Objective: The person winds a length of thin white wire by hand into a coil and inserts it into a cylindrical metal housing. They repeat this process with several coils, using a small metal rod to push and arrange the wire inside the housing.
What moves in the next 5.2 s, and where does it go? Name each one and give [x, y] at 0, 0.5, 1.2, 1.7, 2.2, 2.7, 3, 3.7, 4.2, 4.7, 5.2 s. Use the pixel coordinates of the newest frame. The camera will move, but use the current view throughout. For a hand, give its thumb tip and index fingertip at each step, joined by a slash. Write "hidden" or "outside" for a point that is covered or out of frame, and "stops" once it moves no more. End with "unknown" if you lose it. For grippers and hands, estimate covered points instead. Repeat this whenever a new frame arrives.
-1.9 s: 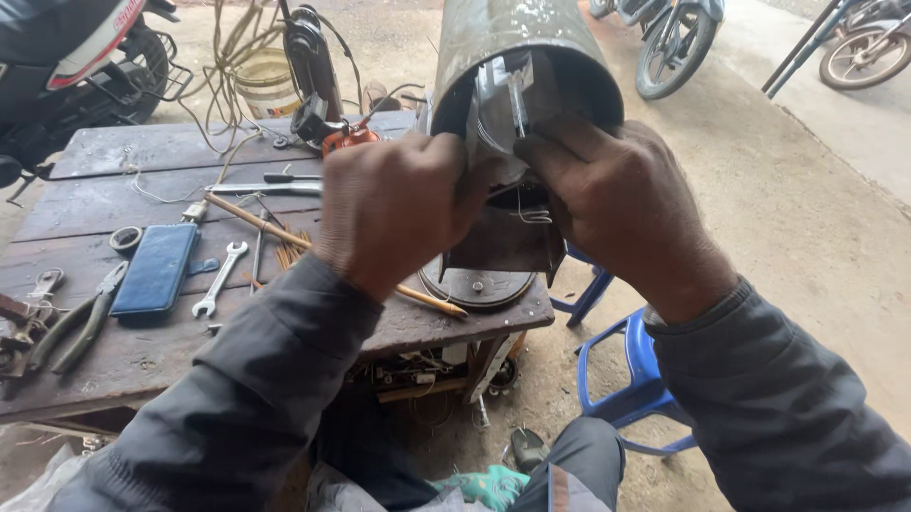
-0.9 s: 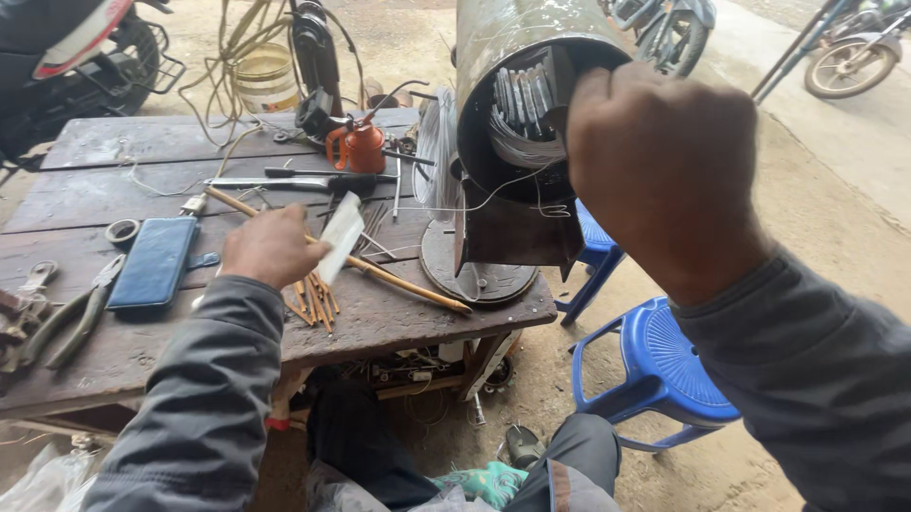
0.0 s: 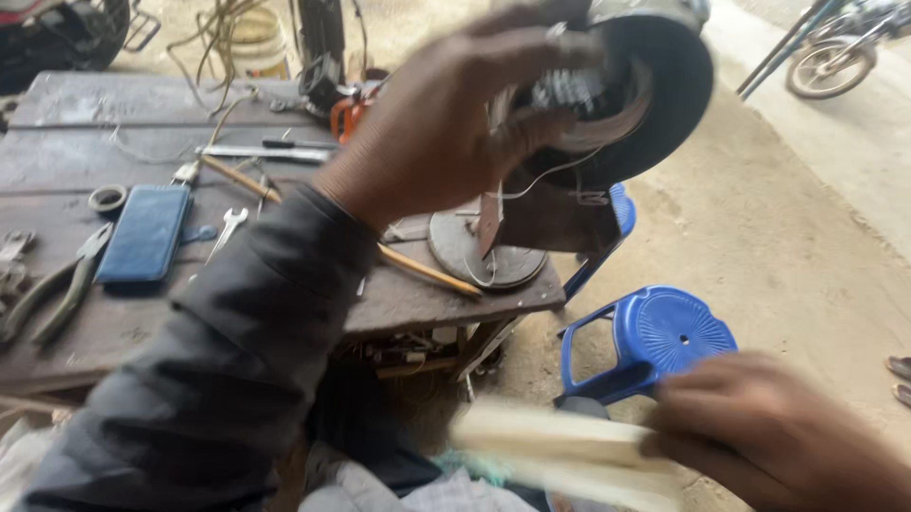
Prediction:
cylindrical metal motor housing: [612, 64] [605, 64] [598, 53] [600, 57] [603, 57] [608, 68] [608, 53] [623, 70] [598, 76] stops
coil of thin white wire: [605, 131] [594, 131] [592, 141] [583, 134] [586, 128] [622, 133] [631, 126] [640, 124] [621, 130] stops
folded white insulation strip: [356, 222] [356, 222] [356, 222] [356, 222] [356, 222] [356, 222] [356, 222] [356, 222] [356, 222] [327, 234] [293, 191]
folded white insulation strip: [562, 452] [383, 195] [383, 195] [383, 195] [383, 195] [383, 195] [383, 195] [383, 195] [383, 195] [390, 187] [308, 180]
left hand: [565, 130]/[585, 69] [456, 175]/[449, 133] [589, 163]/[569, 136] [573, 159]/[544, 156] [564, 187]/[557, 157] [590, 201]/[576, 168] [584, 230]/[582, 185] [584, 226]/[578, 157] [279, 230]/[269, 227] [405, 233]/[390, 188] [287, 212]/[276, 204]
right hand: [656, 446]/[665, 434] [430, 333]/[430, 310] [653, 136]/[648, 126] [620, 120]/[626, 116] [620, 150]/[627, 136] [651, 126]/[663, 117] [650, 160]/[656, 136] [660, 107]/[671, 87] [683, 273]/[686, 274] [534, 378]/[533, 369] [537, 396]/[535, 391]

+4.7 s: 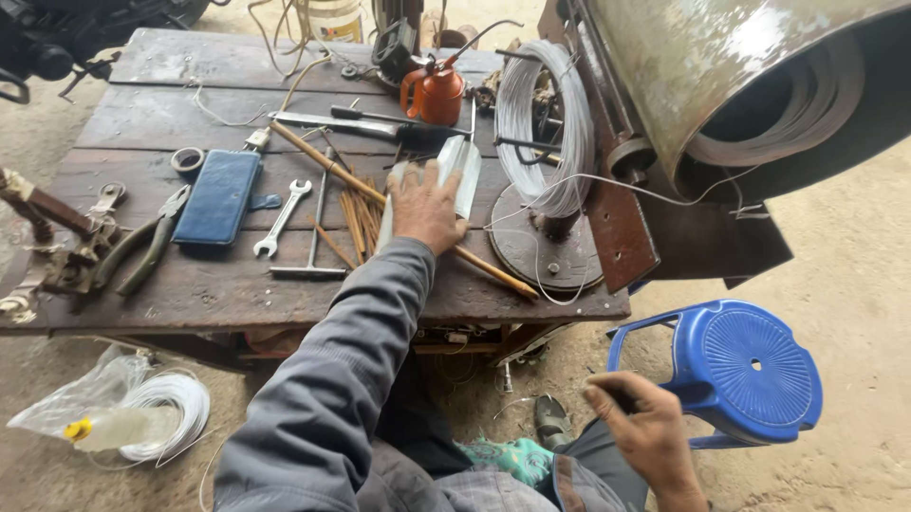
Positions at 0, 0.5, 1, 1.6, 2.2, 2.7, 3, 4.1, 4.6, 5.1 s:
folded white insulation strip: [390, 216] [361, 170] [319, 224] stops
folded white insulation strip: [458, 171] [376, 155] [319, 153] stops
thin dark brown wedge stick: hidden hidden hidden hidden [385, 163] [655, 352] [673, 309] [737, 156] [734, 142] [742, 144]
left hand: [468, 220]/[458, 170] [352, 187]/[342, 177] [420, 216]/[397, 207] [390, 205]/[380, 201] [390, 169]/[378, 174] [580, 349]/[587, 334] [607, 269]/[628, 237] [582, 164]/[629, 89] [596, 166]/[677, 51] [581, 167]/[657, 74]
right hand: [590, 397]/[590, 385] [589, 412]/[587, 405] [597, 414]/[596, 402] [591, 425]/[589, 411] [609, 390]/[610, 364] [690, 360]/[719, 320] [777, 334]/[793, 305] [743, 177]/[759, 172] [753, 178]/[772, 164] [771, 164]/[772, 183]

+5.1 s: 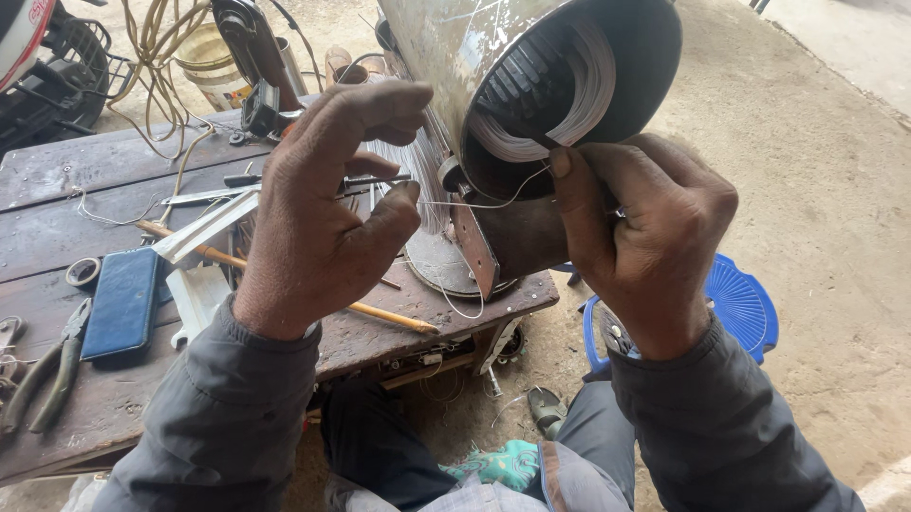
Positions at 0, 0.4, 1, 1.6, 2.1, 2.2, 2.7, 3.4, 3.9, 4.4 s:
cylindrical metal motor housing: [538, 64] [538, 64] [538, 64] [538, 64] [538, 64] [538, 64] [539, 36] [536, 13] [546, 51] [547, 50]
thin dark brown wedge stick: [534, 135] [555, 263] [535, 304] [524, 136] [505, 132] [496, 129] hidden hidden hidden hidden
left hand: [394, 197]/[415, 98] [473, 285]/[459, 211] [477, 318]/[474, 295] [445, 210]/[399, 92] [451, 197]/[400, 61] [460, 188]/[408, 53] [470, 141]/outside [472, 154]/outside [452, 133]/outside [451, 129]/outside
right hand: [562, 148]/[574, 163] [640, 280]/[627, 282] [613, 324]/[612, 294] [554, 168]/[568, 146] [522, 165]/[536, 145] [511, 162]/[528, 145] [502, 150]/[494, 139] [489, 122]/[503, 115] [466, 100]/[484, 90] [450, 89]/[474, 75]

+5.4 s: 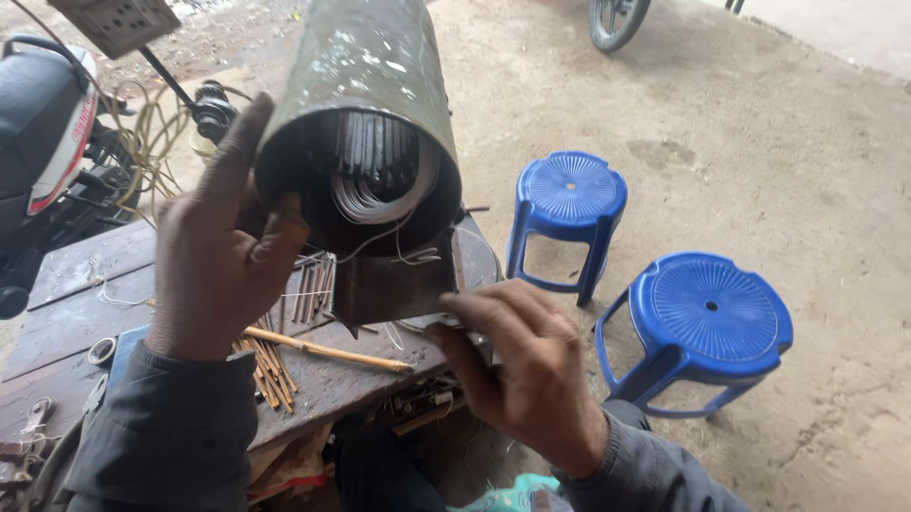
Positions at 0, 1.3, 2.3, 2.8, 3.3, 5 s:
cylindrical metal motor housing: [363, 114] [368, 86] [419, 99] [385, 122] [382, 128] [410, 98]
left hand: [289, 202]/[259, 105] [276, 93]/[322, 26] [299, 112]/[335, 59] [288, 135]/[335, 87] [314, 122]/[293, 103] outside
right hand: [438, 327]/[452, 296] [384, 205]/[414, 73] outside [480, 34]/[494, 45] [461, 192]/[459, 194] [382, 388]/[382, 364]

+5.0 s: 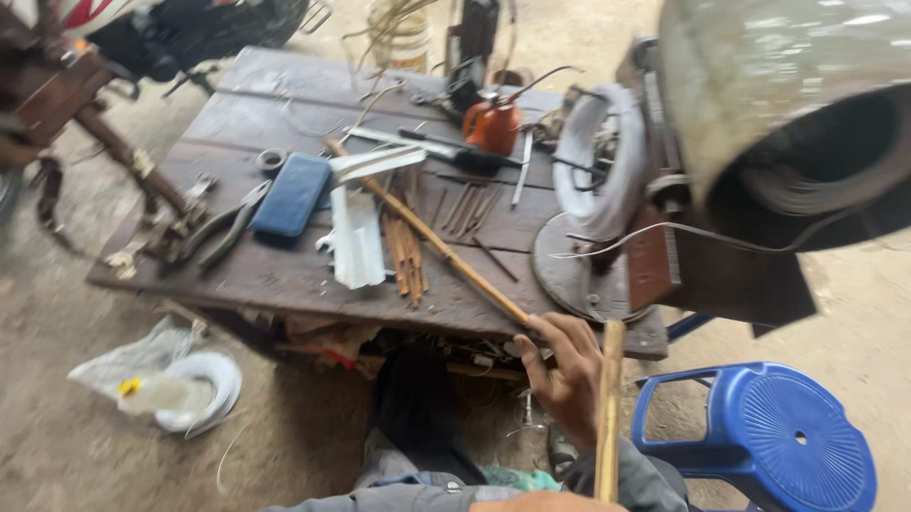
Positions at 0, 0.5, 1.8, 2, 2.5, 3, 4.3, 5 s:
flat wooden stick: [609, 412] [169, 295] [748, 409] [769, 400] [795, 355] [802, 350] [775, 289] [754, 366]
dark-handled pliers: [228, 225] [238, 211] [781, 440] outside outside hidden hidden hidden
left hand: outside [250, 234]/[226, 223] outside outside outside outside/[848, 499] [849, 489]/[854, 466] outside
right hand: [525, 341]/[538, 321] [462, 395]/[463, 380] outside/[773, 442] outside outside outside [740, 509]/[760, 506] outside

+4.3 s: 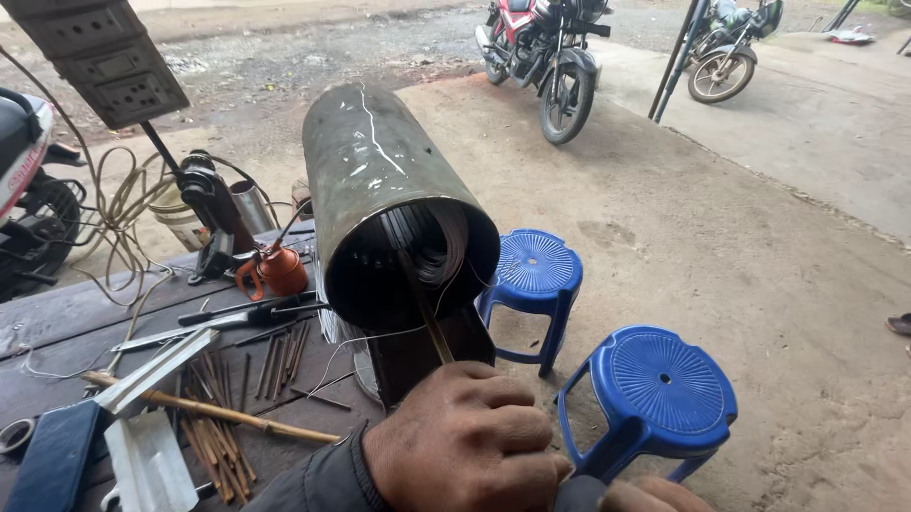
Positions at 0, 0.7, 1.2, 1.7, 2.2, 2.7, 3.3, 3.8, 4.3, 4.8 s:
cylindrical metal motor housing: [396, 206] [396, 206] [396, 206] [396, 206] [396, 206] [396, 206] [393, 188] [346, 147] [391, 183] [391, 183]
flat wooden stick: [444, 353] [461, 423] [455, 376] [457, 375] [459, 364] [287, 462] [263, 290] [354, 85] outside [179, 377]
dark-handled pliers: hidden hidden hidden [588, 496] hidden hidden [626, 508] [544, 487] [497, 489] [382, 380]
left hand: [554, 488]/[549, 465] outside [584, 484]/[544, 492] [579, 487]/[530, 486] [567, 476]/[568, 470] outside [356, 273]/[331, 181] [432, 179]/[433, 165] [243, 229]/[229, 194] [205, 428]/[226, 424]
right hand: [601, 505]/[613, 492] outside [621, 497]/[618, 488] [620, 492]/[620, 480] [631, 486]/[633, 471] [639, 498]/[646, 482] [637, 505]/[646, 464] [544, 496]/[537, 463] [516, 507]/[489, 461] [395, 413]/[379, 365]

